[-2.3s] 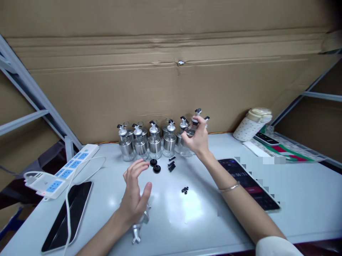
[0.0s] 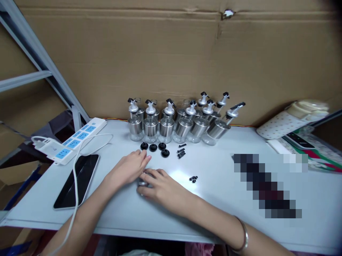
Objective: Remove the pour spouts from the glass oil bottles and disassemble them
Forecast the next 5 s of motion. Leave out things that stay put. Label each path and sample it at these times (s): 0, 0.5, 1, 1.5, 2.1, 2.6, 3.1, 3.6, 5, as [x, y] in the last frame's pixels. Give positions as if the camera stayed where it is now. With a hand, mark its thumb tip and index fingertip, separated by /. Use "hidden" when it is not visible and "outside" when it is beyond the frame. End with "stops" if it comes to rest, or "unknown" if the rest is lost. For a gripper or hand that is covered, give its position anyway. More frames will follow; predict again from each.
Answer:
silver pour spout body: hidden hidden [156, 170] [165, 164] [173, 165] [171, 165] [171, 166] [173, 166] [178, 163]
pile of silver spout bodies: [142, 183] [148, 173] [152, 171] [157, 168] hidden hidden hidden hidden hidden
tiny black spout cap: hidden hidden hidden hidden hidden [192, 178] [181, 169] [180, 163] [184, 160]
left hand: [147, 161]/[147, 162] [155, 160]/[151, 161] [159, 179]/[154, 162] [164, 172]/[158, 163] [171, 177]/[176, 169] [169, 175]/[171, 169] [169, 176]/[171, 170] [170, 176]/[172, 170] [172, 177]/[177, 168]
right hand: [145, 195]/[140, 191] [161, 176]/[148, 172] [164, 171]/[161, 172] [174, 165]/[168, 162] [175, 158]/[175, 157] [192, 177]/[191, 178] [184, 169]/[182, 175] [179, 163]/[184, 165] [186, 160]/[172, 160]

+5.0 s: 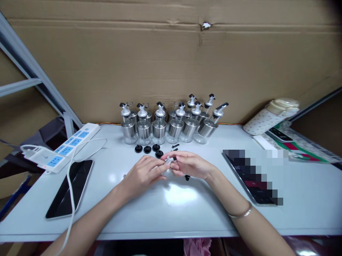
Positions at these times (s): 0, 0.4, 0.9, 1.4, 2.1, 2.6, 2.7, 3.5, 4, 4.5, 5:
silver pour spout body: [169, 162] [170, 161] [175, 148] [175, 151] [174, 152] [173, 153] [173, 153] [178, 152] [174, 155] [169, 155] [166, 158]
black ribbed rubber stopper: [159, 154] [159, 154] [159, 154] [159, 154] [158, 154] [166, 154] [165, 154] [162, 159] [164, 159] [163, 158] [161, 159]
tiny black spout cap: [175, 159] [178, 154] [181, 141] hidden hidden hidden hidden [190, 149] [187, 153] hidden hidden
left hand: [165, 176]/[169, 167] [157, 168]/[159, 150] [98, 180]/[91, 167] [90, 173]/[63, 171] [95, 173]/[76, 163] [159, 171]/[164, 161] [162, 162]/[165, 154] [162, 161]/[162, 156] [163, 161]/[161, 156] [162, 161]/[157, 156] [162, 164]/[157, 158]
right hand: [176, 159]/[164, 160] [180, 154]/[172, 156] [181, 139]/[175, 143] [167, 151]/[168, 154] [162, 155]/[158, 153] [169, 151]/[166, 153] [169, 152]/[167, 154] [184, 145]/[173, 150] [174, 151]/[167, 151] [168, 153]/[165, 150] [169, 155]/[166, 155]

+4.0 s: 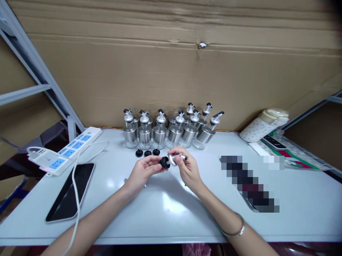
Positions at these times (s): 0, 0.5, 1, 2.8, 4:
silver pour spout body: [174, 159] [169, 159] [167, 162] [175, 159] [168, 159]
black ribbed rubber stopper: [165, 163] [163, 162] [162, 162] [174, 160] [166, 162]
left hand: [164, 165]/[162, 160] [163, 165]/[158, 160] [163, 168]/[157, 162] [92, 181]/[68, 171] [165, 165]/[165, 152]
right hand: [175, 155]/[168, 155] [169, 157]/[166, 154] [170, 159]/[166, 160] [166, 160]/[168, 156] [169, 160]/[163, 158]

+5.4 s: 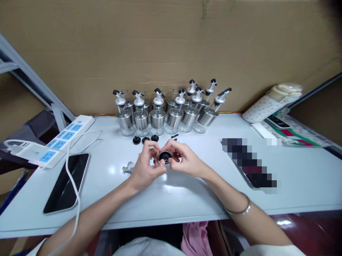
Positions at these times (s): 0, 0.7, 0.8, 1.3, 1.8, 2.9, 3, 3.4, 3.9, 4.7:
silver pour spout body: [166, 154] [167, 142] [167, 143] [163, 145] [168, 149] [169, 149] [169, 148] [169, 148] [174, 159] [176, 158]
black ribbed rubber stopper: [165, 158] [167, 148] [168, 150] [163, 152] [168, 157] [169, 155] [169, 155] [168, 154] [174, 167] [175, 168]
black spout lever: hidden hidden hidden hidden [174, 144] [175, 145] [174, 142] [170, 141] [177, 153] [179, 151]
left hand: [163, 161]/[156, 151] [164, 155]/[161, 145] [165, 155]/[164, 146] [163, 155]/[164, 148] [166, 161]/[173, 152] [165, 158]/[170, 150] [165, 158]/[171, 151] [166, 158]/[171, 150] [174, 170]/[175, 160] [172, 172]/[178, 161]
right hand: [168, 161]/[163, 157] [171, 154]/[171, 145] [170, 154]/[173, 145] [169, 150]/[169, 148] [177, 142]/[179, 144] [180, 147]/[180, 148] [175, 143]/[178, 144] [171, 144]/[176, 142] [180, 159]/[180, 155] [186, 157]/[175, 146]

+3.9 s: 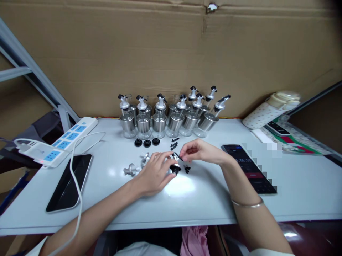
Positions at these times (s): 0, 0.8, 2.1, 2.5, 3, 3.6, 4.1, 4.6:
silver pour spout body: [174, 161] [176, 161] [174, 152] [173, 152] [172, 152] [173, 156] stops
black ribbed rubber stopper: [175, 169] [175, 170] [171, 162] [171, 162] [171, 161] [170, 164] stops
black spout lever: [177, 156] [179, 154] [178, 144] [176, 146] [176, 143] [176, 146] stops
left hand: [174, 173]/[176, 163] [173, 174]/[179, 164] [164, 161]/[178, 157] [161, 160]/[177, 158] [167, 160]/[174, 156] [169, 168]/[174, 156] stops
right hand: [181, 161]/[181, 158] [186, 160]/[176, 149] [181, 147]/[179, 143] [180, 147]/[179, 143] [180, 146]/[180, 142] [181, 150]/[178, 145] [182, 152]/[176, 142] [182, 152]/[170, 145]

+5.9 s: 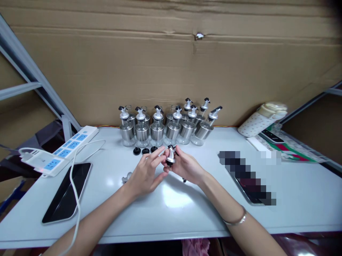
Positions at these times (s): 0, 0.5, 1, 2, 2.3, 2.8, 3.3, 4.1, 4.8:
glass oil bottle with steel sleeve: [169, 120] [169, 120] [169, 120] [170, 120] [179, 83] [175, 164] [170, 179] stops
silver pour spout body: [170, 156] [173, 156] [191, 151] [198, 71] [200, 46] [199, 131] [176, 138] [170, 134] [168, 138]
black ribbed rubber stopper: [169, 164] [174, 163] hidden hidden hidden hidden hidden [169, 141] [168, 146]
black spout lever: [172, 149] [173, 146] [195, 149] [202, 70] [204, 44] [204, 131] [178, 134] [172, 127] [170, 130]
left hand: [166, 172]/[167, 158] [162, 169]/[166, 156] [165, 175]/[173, 171] [188, 201]/[162, 203] [172, 175]/[167, 188] [177, 196]/[173, 168] [181, 204]/[181, 189] [176, 194]/[178, 186] [177, 194]/[176, 188]
right hand: [175, 144]/[168, 157] [173, 147]/[164, 146] [191, 140]/[196, 158] [171, 109]/[175, 101] [188, 53]/[193, 52] [182, 131]/[182, 131] [167, 149]/[167, 138] [173, 131]/[162, 136] [169, 135]/[166, 140]

